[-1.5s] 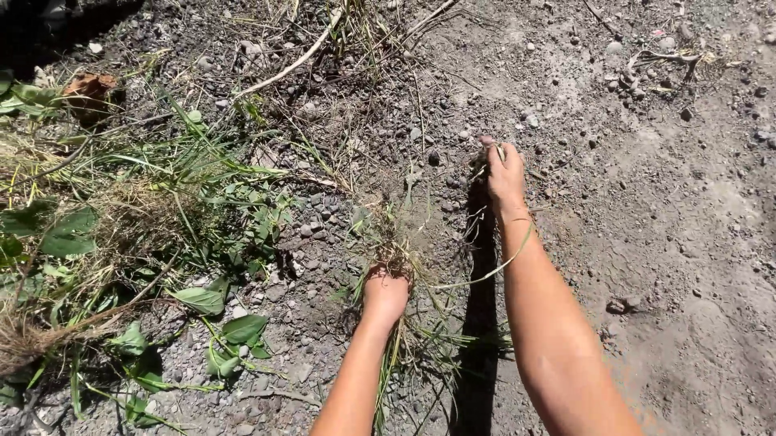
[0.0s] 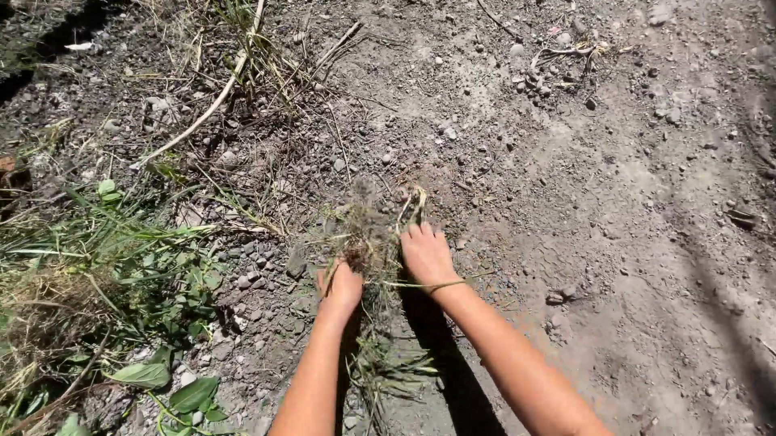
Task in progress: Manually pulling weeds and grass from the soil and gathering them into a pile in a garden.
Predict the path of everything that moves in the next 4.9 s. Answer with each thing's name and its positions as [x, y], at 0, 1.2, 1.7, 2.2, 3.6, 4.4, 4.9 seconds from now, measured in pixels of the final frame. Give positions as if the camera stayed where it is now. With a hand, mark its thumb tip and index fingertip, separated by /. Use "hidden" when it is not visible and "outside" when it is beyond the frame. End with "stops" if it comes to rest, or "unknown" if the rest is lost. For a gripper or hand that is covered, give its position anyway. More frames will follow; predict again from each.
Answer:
bunch of uprooted grass: [370, 272] [257, 278] [256, 292] [69, 430] [57, 382] [52, 363] [44, 385]
heap of green and dry weeds: [85, 303] [85, 303] [85, 303] [85, 303] [85, 303] [95, 303] [111, 315]
left hand: [356, 274]/[353, 273] [284, 257]/[287, 259] [284, 281]/[292, 285] [121, 411]/[130, 403] [109, 362]/[125, 331] [94, 344]/[99, 314] [77, 373]/[92, 330]
right hand: [409, 243]/[408, 241] [365, 240]/[352, 236] [342, 265]/[349, 267] [230, 333]/[228, 325] [217, 361]/[188, 326] [191, 250]/[182, 222] [215, 248]/[222, 251]

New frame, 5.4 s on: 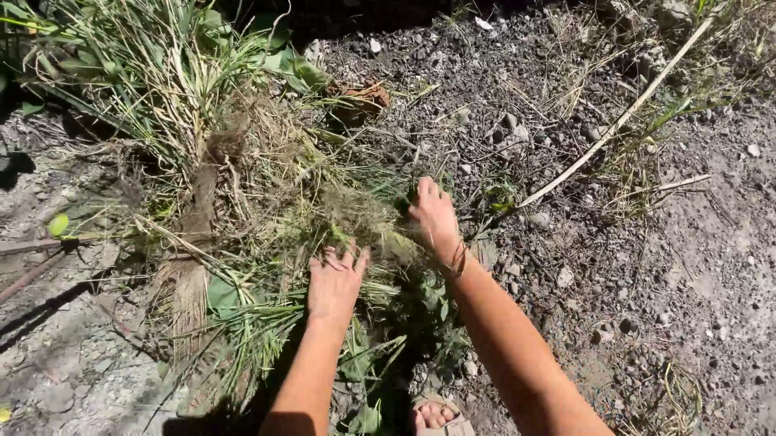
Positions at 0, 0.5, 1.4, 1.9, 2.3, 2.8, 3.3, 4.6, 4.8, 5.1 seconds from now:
bunch of uprooted grass: [297, 297] [271, 343] [264, 375] hidden hidden hidden hidden hidden hidden hidden
heap of green and dry weeds: [309, 236] [290, 256] [294, 266] [255, 203] [251, 188] [246, 169] [246, 169] [240, 145] [192, 34] [217, 65]
left hand: [333, 295]/[364, 256] [312, 341]/[321, 323] [316, 390]/[323, 358] [264, 262]/[267, 246] unknown
right hand: [429, 213]/[426, 207] [401, 282]/[392, 270] [393, 316]/[385, 295] [277, 237]/[296, 197] unknown

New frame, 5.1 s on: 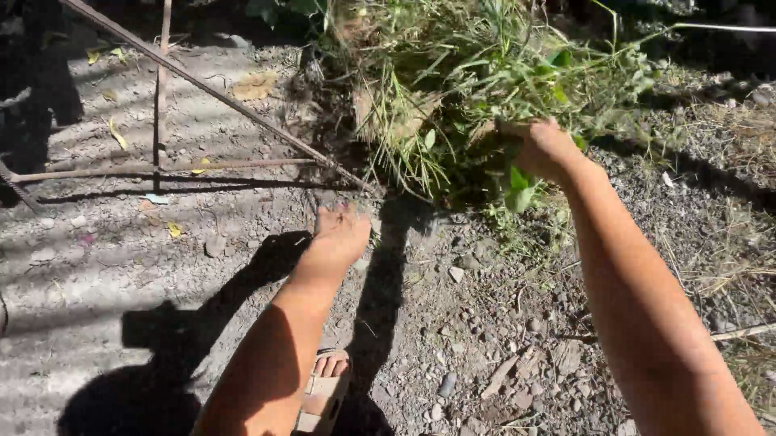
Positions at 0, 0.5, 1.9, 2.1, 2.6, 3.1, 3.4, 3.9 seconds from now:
heap of green and dry weeds: [467, 97] [463, 128] [505, 47] [472, 63] stops
left hand: [369, 234]/[370, 231] [377, 275]/[384, 259] [484, 96]/[484, 93] [446, 147]/[447, 154] [519, 112]/[536, 138] unknown
right hand: [511, 166]/[503, 130] [386, 323]/[395, 296] [511, 131]/[521, 131] [465, 169]/[479, 156] [577, 76]/[543, 102] unknown

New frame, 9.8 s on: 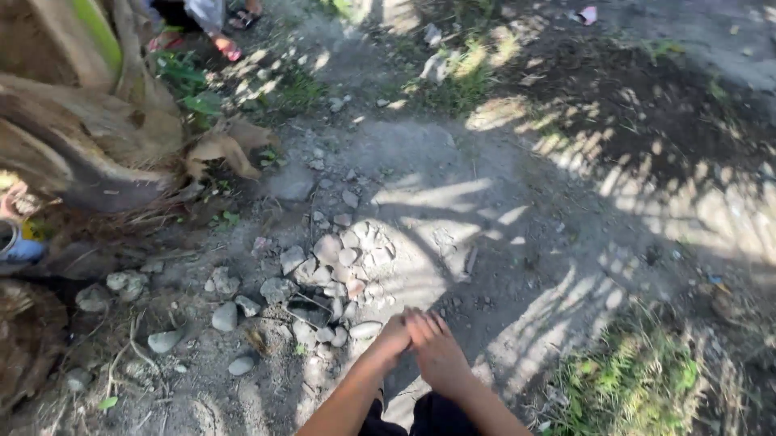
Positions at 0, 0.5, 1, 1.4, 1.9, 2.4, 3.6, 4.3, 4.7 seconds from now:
left hand: [415, 319]/[426, 320] [317, 268]/[320, 268] [358, 226]/[351, 229] [338, 182]/[336, 184] [313, 126]/[312, 128] [298, 186]/[304, 187] [293, 175]/[294, 175] [295, 165]/[299, 165] [304, 165]/[307, 166]
right hand: [428, 345]/[412, 310] [462, 207]/[462, 206] [376, 128]/[374, 131] [330, 78]/[326, 83] [302, 80]/[304, 87] [296, 146]/[298, 147] [274, 155]/[275, 151] [296, 140]/[296, 142] [291, 143]/[292, 144]

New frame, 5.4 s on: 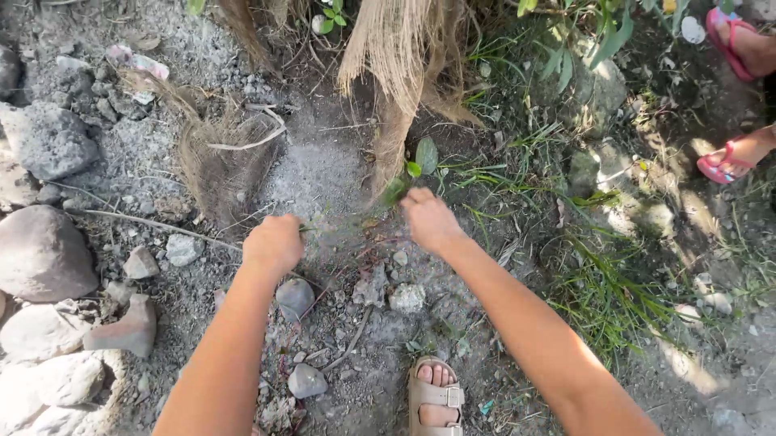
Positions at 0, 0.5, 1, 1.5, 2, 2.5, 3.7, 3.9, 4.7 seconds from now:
handful of small weeds: [297, 230] [329, 252] [409, 236] [434, 210] [408, 187] [428, 222] [422, 322] [418, 332] [422, 303]
small green grass tuft: [524, 151] [524, 151] [524, 151] [524, 151] [524, 151] [524, 151] [499, 169] [494, 202] [520, 146]
left hand: [298, 241]/[300, 239] [349, 245]/[353, 248] [423, 246]/[425, 250] [434, 215]/[434, 206] [411, 187]/[401, 187] [430, 189]/[428, 199] [448, 342]/[454, 349] [438, 352]/[436, 354] [435, 310]/[441, 303]
right hand: [410, 214]/[406, 206] [441, 179]/[437, 181] [499, 202]/[498, 196] [463, 218]/[457, 219] [455, 188]/[452, 167] [438, 212]/[435, 211] [475, 202]/[473, 203] [483, 235]/[464, 231] [498, 178]/[491, 169]

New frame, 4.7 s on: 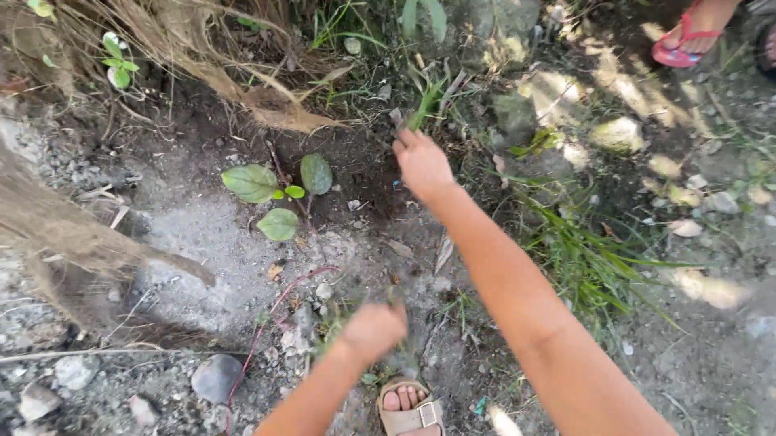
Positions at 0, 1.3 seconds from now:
handful of small weeds: [364, 327] [374, 258]
left hand: [380, 329]/[386, 319] [380, 266]/[371, 247]
right hand: [409, 159]/[398, 152] [490, 292]/[493, 273]

